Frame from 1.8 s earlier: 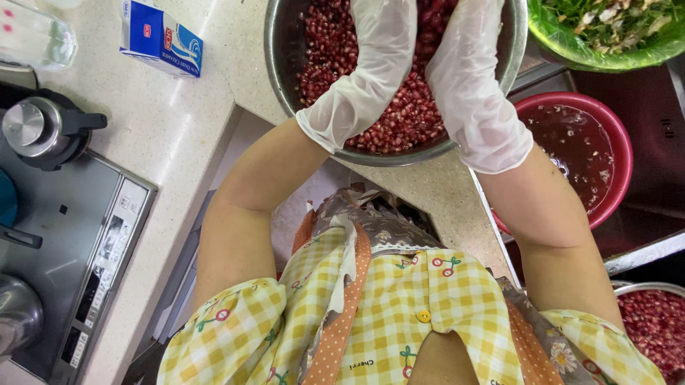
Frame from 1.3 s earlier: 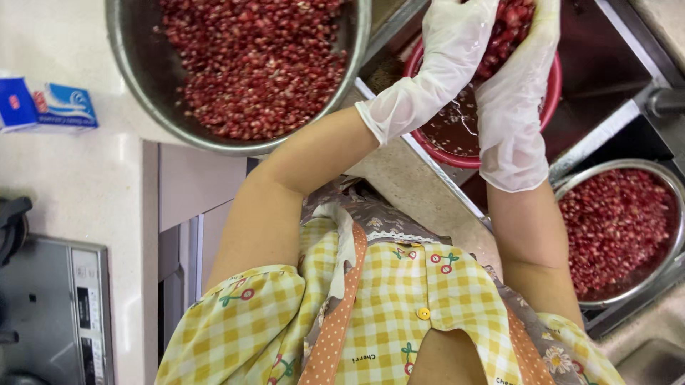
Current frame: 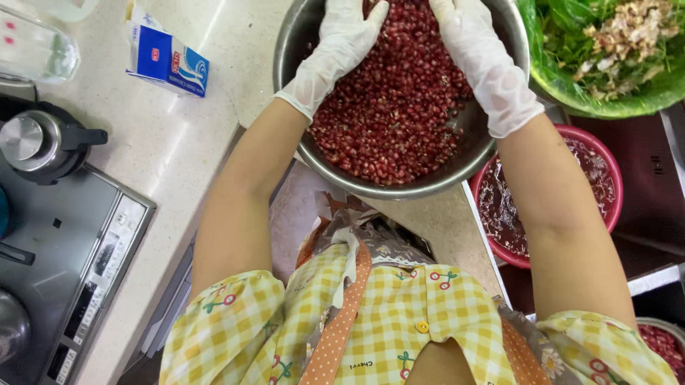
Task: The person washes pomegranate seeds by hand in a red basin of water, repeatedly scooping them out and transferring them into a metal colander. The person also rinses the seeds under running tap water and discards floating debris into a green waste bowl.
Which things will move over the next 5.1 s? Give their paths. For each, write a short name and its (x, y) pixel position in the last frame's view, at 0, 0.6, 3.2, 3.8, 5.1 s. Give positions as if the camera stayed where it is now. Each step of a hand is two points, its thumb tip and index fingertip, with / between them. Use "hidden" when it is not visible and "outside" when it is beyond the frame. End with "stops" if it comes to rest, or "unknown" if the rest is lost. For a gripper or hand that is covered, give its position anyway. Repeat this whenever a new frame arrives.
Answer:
right hand: outside (463, 41)/(466, 42) (560, 170)/(556, 169) (534, 118)/(536, 89) (411, 9)/(398, 1)

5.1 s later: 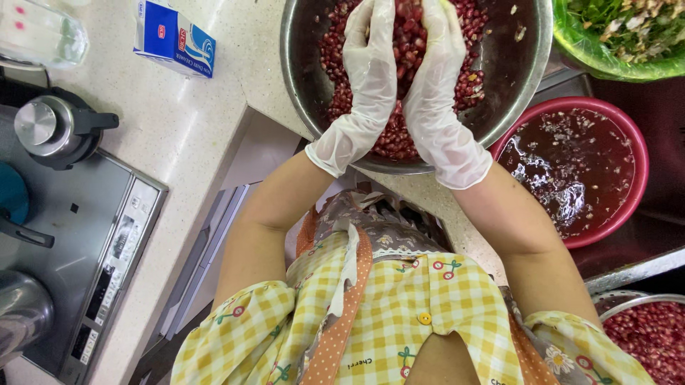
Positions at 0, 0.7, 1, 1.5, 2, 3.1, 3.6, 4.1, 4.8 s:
handful of pomegranate seeds: (408, 37) (594, 111) (613, 163) hidden hidden hidden hidden hidden hidden
left hand: (382, 9)/outside (599, 75)/(586, 78) (623, 131)/(618, 129) (605, 124)/(596, 129) (584, 164)/(605, 152) (404, 25)/(385, 13) (397, 158)/(407, 132) (287, 70)/(290, 34) (516, 155)/(558, 150)
right hand: (432, 10)/outside (665, 98)/(642, 72) (660, 160)/(643, 137) (597, 184)/(598, 182) (583, 177)/(582, 172) (416, 43)/(425, 31) (597, 118)/(581, 106) (569, 223)/(575, 217) (560, 209)/(573, 214)

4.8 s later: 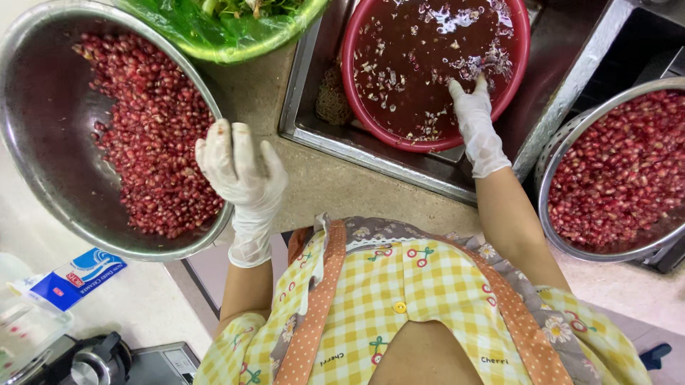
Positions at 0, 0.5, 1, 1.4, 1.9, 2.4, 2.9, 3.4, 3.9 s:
left hand: (250, 136)/(232, 121) (349, 71)/(358, 33) (387, 49)/(392, 17) (388, 60)/(385, 57) (396, 64)/(389, 68) (415, 29)/(409, 20) (393, 22)/(398, 3) (375, 75)/(370, 74) (427, 65)/(420, 53)
right hand: (451, 84)/(478, 73) (400, 80)/(425, 59) (413, 50)/(418, 44) (451, 44)/(460, 52) (442, 46)/(435, 62) (429, 25)/(434, 18) (469, 35)/(469, 20) (444, 76)/(442, 83) (435, 73)/(441, 62)

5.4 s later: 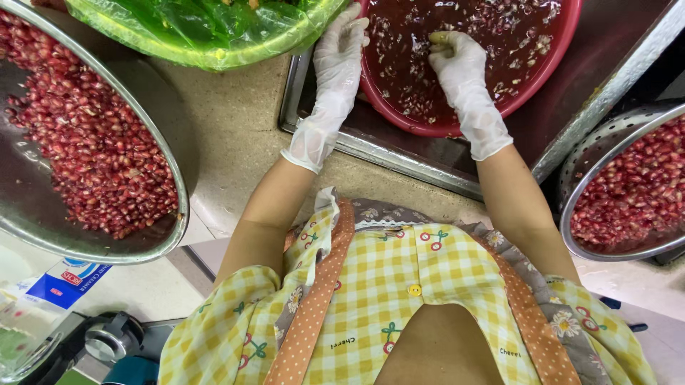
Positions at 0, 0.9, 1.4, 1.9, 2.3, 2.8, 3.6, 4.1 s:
right hand: (430, 58)/(432, 38) (487, 60)/(489, 51) (449, 98)/(445, 90) (412, 83)/(406, 77) (399, 114)/(397, 107) (460, 74)/(460, 63) (476, 64)/(471, 55) (451, 80)/(452, 72)

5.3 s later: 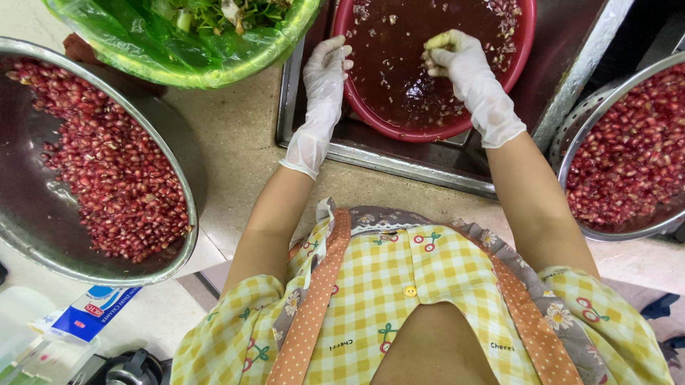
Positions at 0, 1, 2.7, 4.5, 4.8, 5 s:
clump of pale pomegranate pith scraps: (430, 61) (395, 86) hidden hidden hidden outside
left hand: (341, 50)/(343, 37) (342, 49)/(344, 35) (378, 65)/(379, 19) outside unknown
right hand: (430, 51)/(429, 46) (402, 74)/(389, 69) unknown

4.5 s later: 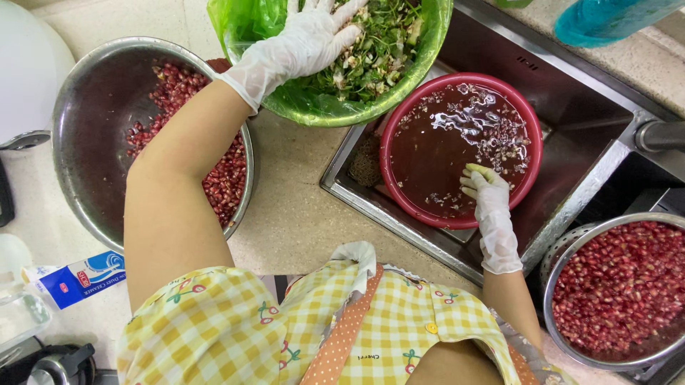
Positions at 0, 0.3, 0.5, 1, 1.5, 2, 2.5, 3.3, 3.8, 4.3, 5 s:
right hand: (475, 172)/(470, 166) (480, 171)/(480, 162) (484, 173)/(485, 166) (506, 164)/(516, 155) (494, 136)/(498, 131) (525, 122)/(517, 121) (524, 95)/(522, 91) (483, 90)/(485, 91) (437, 92)/(440, 91) (399, 142)/(402, 141) (492, 161)/(491, 159)

